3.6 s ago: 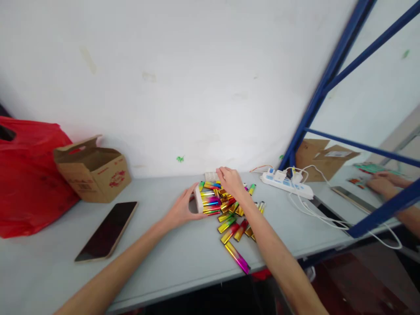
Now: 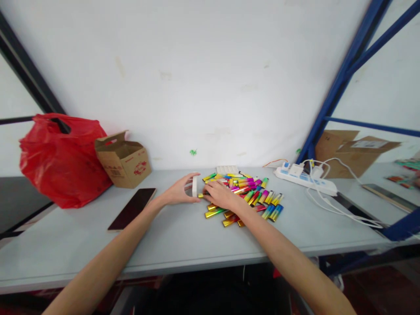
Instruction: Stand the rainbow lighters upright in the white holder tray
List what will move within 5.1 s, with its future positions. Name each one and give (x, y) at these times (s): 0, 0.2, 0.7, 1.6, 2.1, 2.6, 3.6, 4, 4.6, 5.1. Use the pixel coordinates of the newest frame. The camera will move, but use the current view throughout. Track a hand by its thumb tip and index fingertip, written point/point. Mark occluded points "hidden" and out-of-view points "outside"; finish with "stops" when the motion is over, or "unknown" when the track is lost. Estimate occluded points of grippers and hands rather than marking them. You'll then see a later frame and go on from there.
white holder tray: (195, 186) (189, 181) (190, 176) stops
white holder tray: (227, 170) (227, 170) (227, 170) (227, 170) (228, 169) (224, 168) (204, 191) (207, 190) (206, 190) (207, 194)
gold lighter: hidden hidden hidden hidden hidden hidden (221, 176) (219, 175) (222, 180) (210, 178)
left hand: (200, 201)/(201, 175) (195, 189)/(191, 169) (192, 182)/(185, 172) (191, 183)/(189, 163) (220, 173)/(218, 173) (218, 164)/(216, 164) (195, 199)/(189, 201) (200, 201)/(198, 189) (198, 199)/(197, 186) (200, 207)/(196, 191)
right hand: (203, 196)/(205, 195) (206, 195)/(206, 193) (208, 191)/(207, 189) (218, 182)/(216, 179) (218, 184)/(217, 182) (219, 185)/(217, 181) (219, 173)/(220, 177) (217, 170)/(216, 173) (220, 172)/(224, 185) (208, 177)/(209, 180)

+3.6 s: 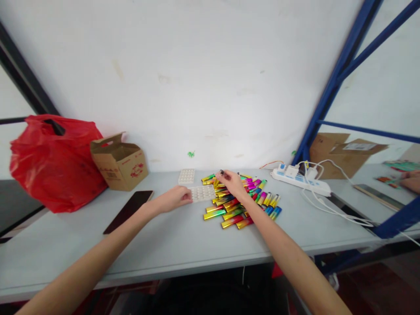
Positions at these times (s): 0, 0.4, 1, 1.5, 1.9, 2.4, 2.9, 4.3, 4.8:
gold lighter: (219, 178) (216, 177) (219, 182) (208, 180) (192, 184) stops
left hand: (193, 201)/(187, 204) (198, 204)/(195, 191) (196, 201)/(195, 188) (198, 209)/(194, 194) (198, 207)/(195, 194) (198, 206)/(195, 193) (193, 206)/(192, 195) stops
right hand: (217, 175)/(217, 179) (215, 172)/(214, 175) (218, 174)/(222, 187) (206, 179)/(207, 183) (194, 185)/(193, 183) (200, 187)/(198, 182) (222, 202)/(215, 200) (203, 178)/(207, 186) (203, 185)/(211, 194)

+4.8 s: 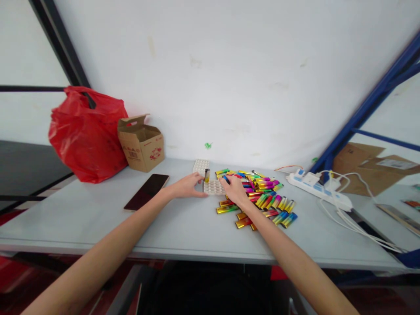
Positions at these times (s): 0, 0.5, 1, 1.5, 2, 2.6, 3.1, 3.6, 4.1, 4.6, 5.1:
white holder tray: (215, 187) (215, 189) (215, 190) (212, 191) (214, 190) (216, 188) (215, 188) (220, 192) stops
blue and gold lighter: (227, 180) (225, 181) (219, 179) (211, 181) stops
gold lighter: hidden hidden hidden hidden hidden hidden (236, 190) (226, 178) (231, 179) (226, 177) (225, 178)
right hand: (219, 177)/(226, 187) (218, 176)/(226, 188) (216, 177)/(219, 184) (211, 183)/(213, 184) (210, 185)/(211, 182) (230, 195)/(231, 197) (231, 197)/(229, 194) (222, 183)/(223, 176) (229, 171)/(227, 177) (225, 174)/(232, 186) (224, 175)/(231, 186)

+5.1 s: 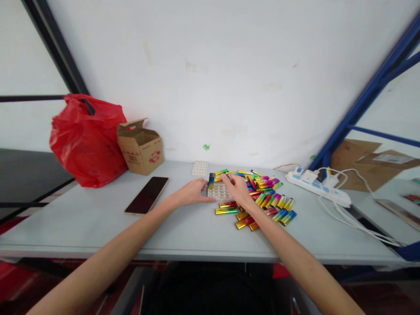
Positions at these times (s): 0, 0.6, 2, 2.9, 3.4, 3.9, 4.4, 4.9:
gold lighter: (223, 178) (217, 181) (208, 185) (208, 185) (208, 185) (208, 185) (208, 185) hidden
red and gold lighter: (228, 205) (228, 205) (229, 204) (232, 179) (231, 179) (227, 181) (216, 187) (211, 186)
right hand: (223, 175)/(231, 186) (218, 180)/(221, 186) (228, 205)/(228, 203) (223, 178)/(226, 181) (223, 175)/(227, 185) (219, 178)/(225, 187) (214, 183)/(217, 191) (213, 191)/(217, 192)

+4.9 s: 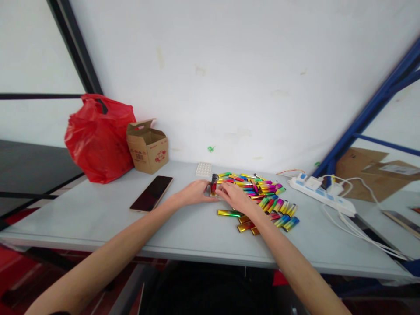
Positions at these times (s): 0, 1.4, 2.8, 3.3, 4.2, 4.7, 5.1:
green and gold lighter: (228, 214) (236, 180) (218, 190) (216, 191) stops
gold lighter: hidden hidden hidden hidden (246, 176) (235, 178) (232, 183)
left hand: (219, 200)/(211, 192) (213, 202)/(212, 190) stops
right hand: (216, 192)/(220, 194) (231, 176)/(235, 187) (217, 196)/(220, 196) (218, 195)/(223, 196) (240, 178)/(240, 172) (230, 176)/(233, 182) (226, 182)/(232, 191)

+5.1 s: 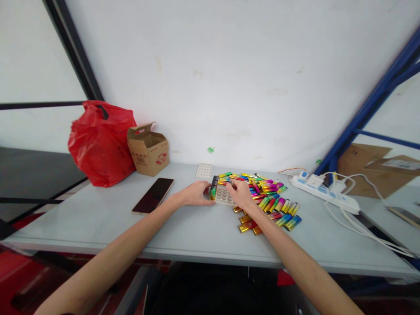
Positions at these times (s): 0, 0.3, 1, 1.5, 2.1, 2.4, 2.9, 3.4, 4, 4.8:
gold lighter: (232, 183) (228, 180) (221, 185) stops
red and gold lighter: hidden hidden hidden hidden (243, 188) (242, 181) (239, 178) (235, 179) (235, 184) (233, 183)
right hand: (226, 182)/(233, 191) (224, 180)/(227, 187) (222, 186)/(222, 186) (241, 184)/(236, 182) (241, 189)/(241, 190) (241, 183)/(241, 182) (235, 179)/(236, 179) (229, 179)/(228, 179) (225, 184)/(223, 185) (224, 182)/(225, 192)

